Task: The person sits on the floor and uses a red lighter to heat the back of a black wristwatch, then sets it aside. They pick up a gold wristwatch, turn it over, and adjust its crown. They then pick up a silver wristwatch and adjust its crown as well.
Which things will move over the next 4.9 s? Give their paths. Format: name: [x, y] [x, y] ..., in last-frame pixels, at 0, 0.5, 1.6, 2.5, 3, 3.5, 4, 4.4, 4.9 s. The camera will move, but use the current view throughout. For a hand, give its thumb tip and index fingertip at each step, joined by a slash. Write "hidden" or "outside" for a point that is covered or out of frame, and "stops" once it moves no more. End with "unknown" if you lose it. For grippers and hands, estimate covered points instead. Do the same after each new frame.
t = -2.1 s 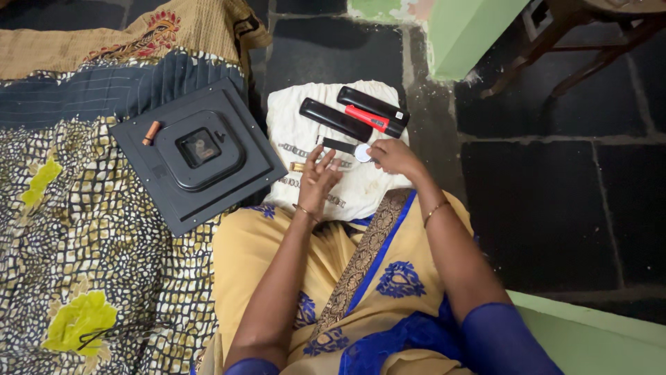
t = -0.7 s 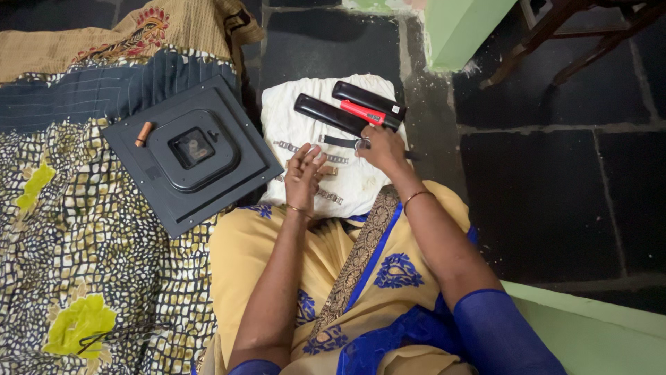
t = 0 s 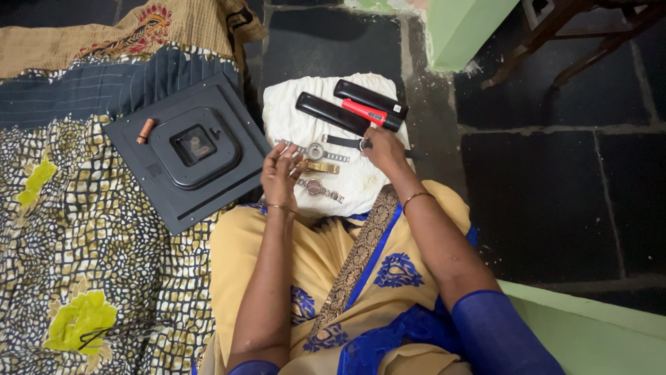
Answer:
gold wristwatch: [317, 167] [314, 166] [311, 163] [314, 163] [312, 164] [315, 161] [323, 158] [332, 159] [338, 153]
left hand: [286, 156]/[282, 145] [280, 158]/[276, 152] [288, 163]/[285, 156] [295, 168]/[296, 156] [295, 167]/[296, 159] [298, 160]/[296, 149] [306, 159]/[297, 158] [316, 168]/[302, 161] [319, 169]/[319, 162]
right hand: [364, 153]/[368, 139] [340, 161]/[340, 150] [326, 165]/[327, 158] [323, 173]/[330, 159] [323, 172]/[328, 160] [327, 171]/[332, 158] [329, 165]/[333, 155] [337, 153]/[335, 145] [344, 148]/[337, 140]

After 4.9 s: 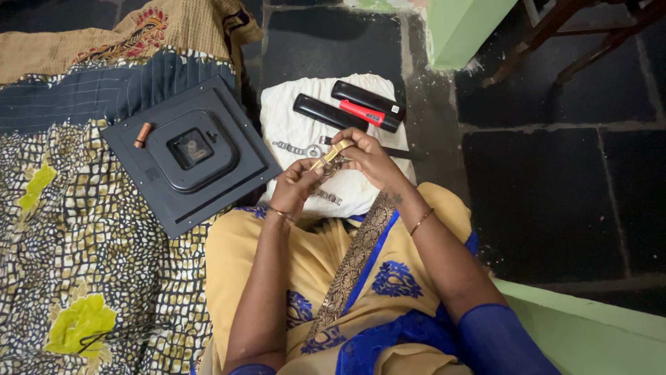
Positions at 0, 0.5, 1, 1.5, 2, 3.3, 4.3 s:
gold wristwatch: [330, 157] [329, 156] [329, 154] [325, 156] [325, 156] [319, 160] [315, 177]
left hand: [318, 171]/[319, 164] [311, 167]/[310, 166] [313, 166]/[313, 168] [313, 165]/[314, 167] [311, 166]/[312, 169] [307, 164]/[310, 165] [314, 172]/[303, 167]
right hand: [343, 150]/[336, 142] [340, 153]/[333, 142] [342, 148]/[336, 136] [333, 158]/[337, 129] [337, 152]/[339, 128] [339, 161]/[338, 139] [328, 176]/[327, 179]

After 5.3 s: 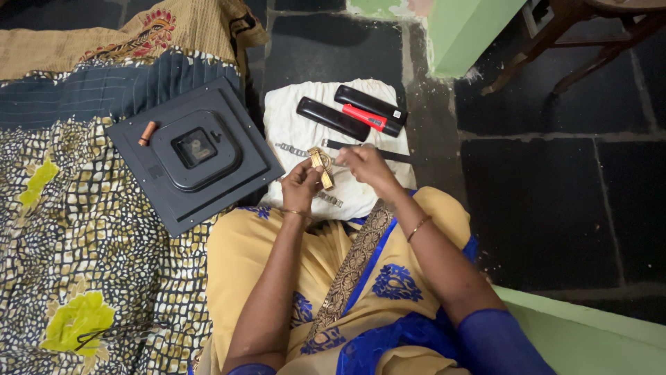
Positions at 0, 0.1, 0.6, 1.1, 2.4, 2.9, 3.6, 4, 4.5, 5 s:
left hand: [318, 168]/[316, 160] [318, 167]/[315, 160] [315, 168]/[318, 164] [315, 167]/[319, 163] [315, 167]/[318, 162] [316, 168]/[319, 162] [324, 170]/[325, 165] stops
right hand: [343, 153]/[338, 165] [353, 143]/[344, 152] [360, 141]/[345, 140] [351, 155]/[345, 137] [351, 150]/[344, 148] [349, 152]/[346, 152] [338, 164]/[336, 161] [337, 165]/[335, 161] [336, 166]/[334, 162] [337, 167]/[340, 158]

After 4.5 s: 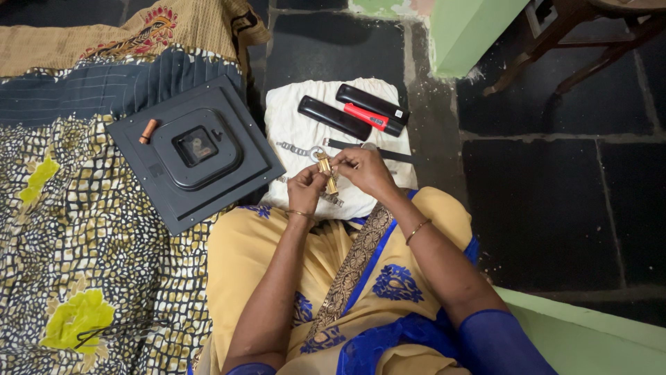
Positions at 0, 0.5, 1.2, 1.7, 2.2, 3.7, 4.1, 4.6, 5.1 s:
gold wristwatch: [328, 174] [329, 173] [329, 171] [325, 174] [309, 167] [372, 157] [385, 159] stops
left hand: [326, 172]/[327, 167] [328, 173]/[329, 167] [325, 174]/[328, 169] [319, 174]/[321, 169] [306, 166]/[308, 169] [357, 164]/[351, 155] [374, 166]/[363, 161] [368, 174]/[361, 168] [328, 200]/[328, 192]
right hand: [336, 167]/[334, 163] [337, 168]/[340, 159] [341, 159]/[335, 165] [328, 171]/[324, 166] [319, 184]/[316, 174] [388, 153]/[389, 149] [397, 155]/[397, 152] [398, 158]/[398, 151] [401, 155]/[401, 143]

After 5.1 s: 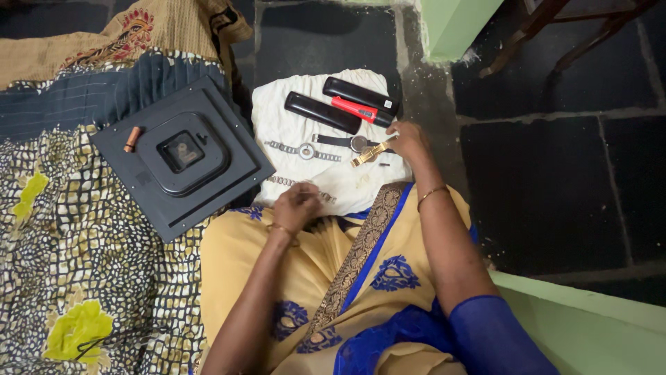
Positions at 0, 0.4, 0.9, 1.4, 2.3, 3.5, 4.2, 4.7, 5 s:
gold wristwatch: [370, 153] [352, 159] [343, 168] [357, 160] stops
silver wristwatch: [306, 151] [306, 151] [306, 151] [306, 151] [305, 157] [298, 165] stops
small thin metal tool: [384, 165] [384, 165] [384, 165] [384, 165] [384, 165] [384, 165] [384, 165] [371, 158] [361, 154]
left hand: [316, 197]/[315, 189] [291, 184]/[291, 180] [288, 184]/[289, 179] [289, 182]/[289, 178] [299, 183]/[302, 182] [303, 175]/[297, 166] [299, 172]/[296, 159] stops
right hand: [391, 145]/[390, 133] [374, 148]/[368, 145] [371, 145]/[366, 144] [376, 136]/[373, 133] [318, 166]/[322, 159] [313, 179]/[308, 172] [388, 156]/[390, 149] [379, 169]/[385, 157] [384, 157]/[387, 149]

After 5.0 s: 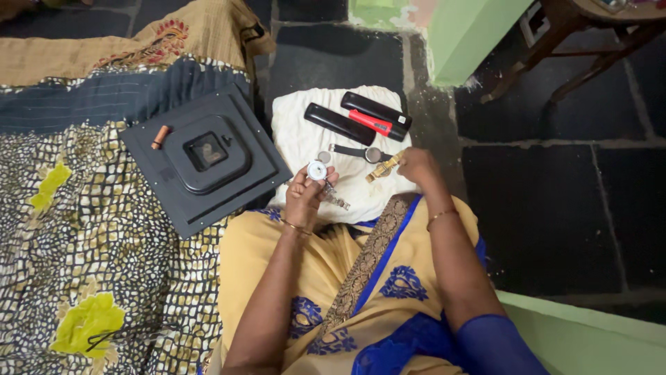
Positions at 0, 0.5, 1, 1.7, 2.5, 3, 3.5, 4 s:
small thin metal tool: [378, 163] [365, 154] [336, 170] [333, 176] hidden hidden hidden hidden
right hand: [400, 169]/[403, 161] [368, 153]/[371, 152] [340, 172]/[338, 167] [335, 177]/[334, 170] stops

